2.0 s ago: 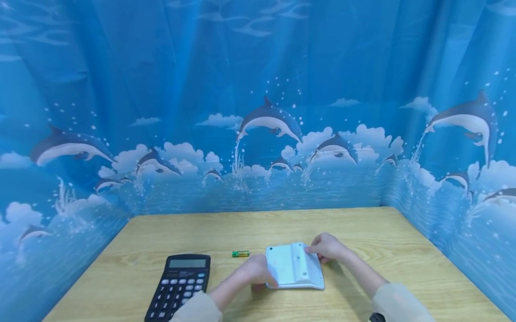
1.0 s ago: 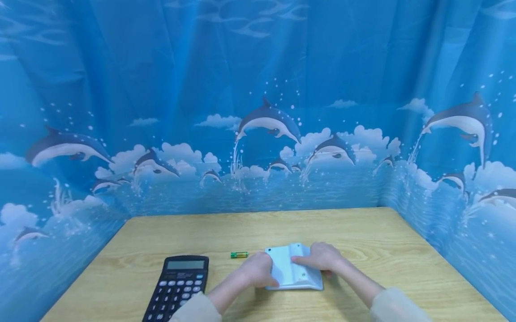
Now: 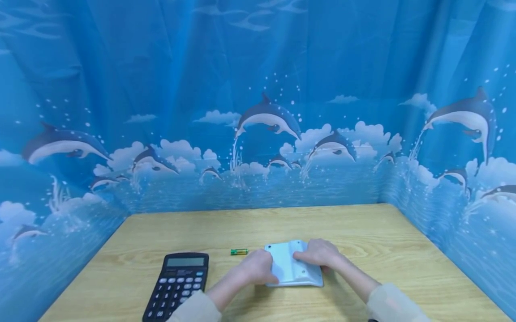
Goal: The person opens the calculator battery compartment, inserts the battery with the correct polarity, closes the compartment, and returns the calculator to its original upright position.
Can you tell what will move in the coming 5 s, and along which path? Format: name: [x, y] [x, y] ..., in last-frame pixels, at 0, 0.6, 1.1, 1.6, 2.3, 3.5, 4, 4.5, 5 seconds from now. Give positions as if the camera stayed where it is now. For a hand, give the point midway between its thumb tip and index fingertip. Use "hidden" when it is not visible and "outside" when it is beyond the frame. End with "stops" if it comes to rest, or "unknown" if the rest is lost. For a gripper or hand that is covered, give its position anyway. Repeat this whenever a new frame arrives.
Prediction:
light blue battery cover: hidden [304, 258] [305, 258] [308, 258] [333, 254] [347, 262] [347, 262] [345, 255] [345, 255]
left hand: [272, 280] [272, 281] [272, 281] [273, 282] [273, 282] [267, 284] [268, 282] [267, 285] [267, 290]
right hand: [302, 259] [303, 258] [306, 253] [310, 254] [333, 248] [341, 255] [341, 256] [318, 243] [283, 241]

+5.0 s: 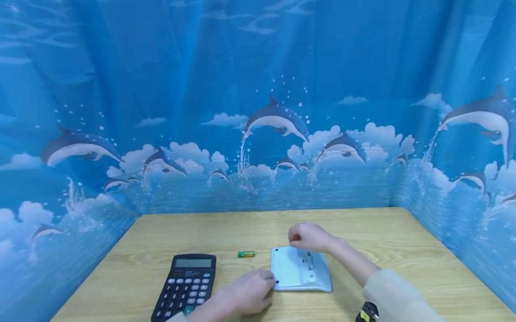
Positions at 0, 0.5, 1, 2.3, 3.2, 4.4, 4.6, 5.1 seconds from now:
green and gold battery: [246, 254] [246, 254] [246, 254] [251, 255] [274, 229] [309, 240] [313, 245] [317, 250]
right hand: [290, 245] [273, 250] [265, 253] [256, 254] [275, 229] [310, 238] [314, 242] [317, 248]

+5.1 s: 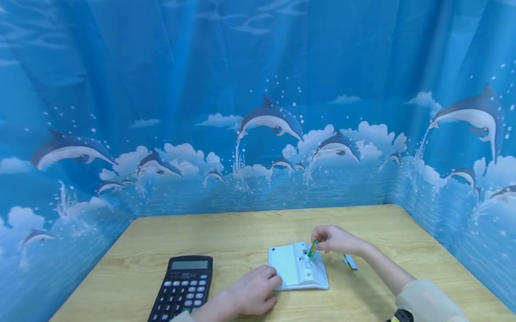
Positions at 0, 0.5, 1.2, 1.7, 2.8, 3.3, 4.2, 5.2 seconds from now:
green and gold battery: [313, 249] [310, 254] [307, 258] stops

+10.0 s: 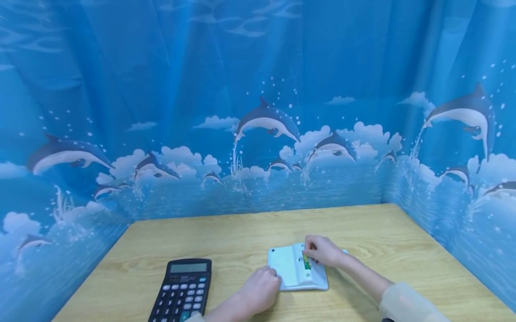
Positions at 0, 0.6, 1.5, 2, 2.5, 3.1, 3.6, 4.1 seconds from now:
light blue battery cover: [346, 252] [346, 252] [346, 252] [346, 252] [347, 260] [343, 259] [339, 257] [330, 256]
right hand: [305, 254] [306, 255] [320, 246] [336, 251] [348, 259] [343, 260] [339, 259] [329, 257]

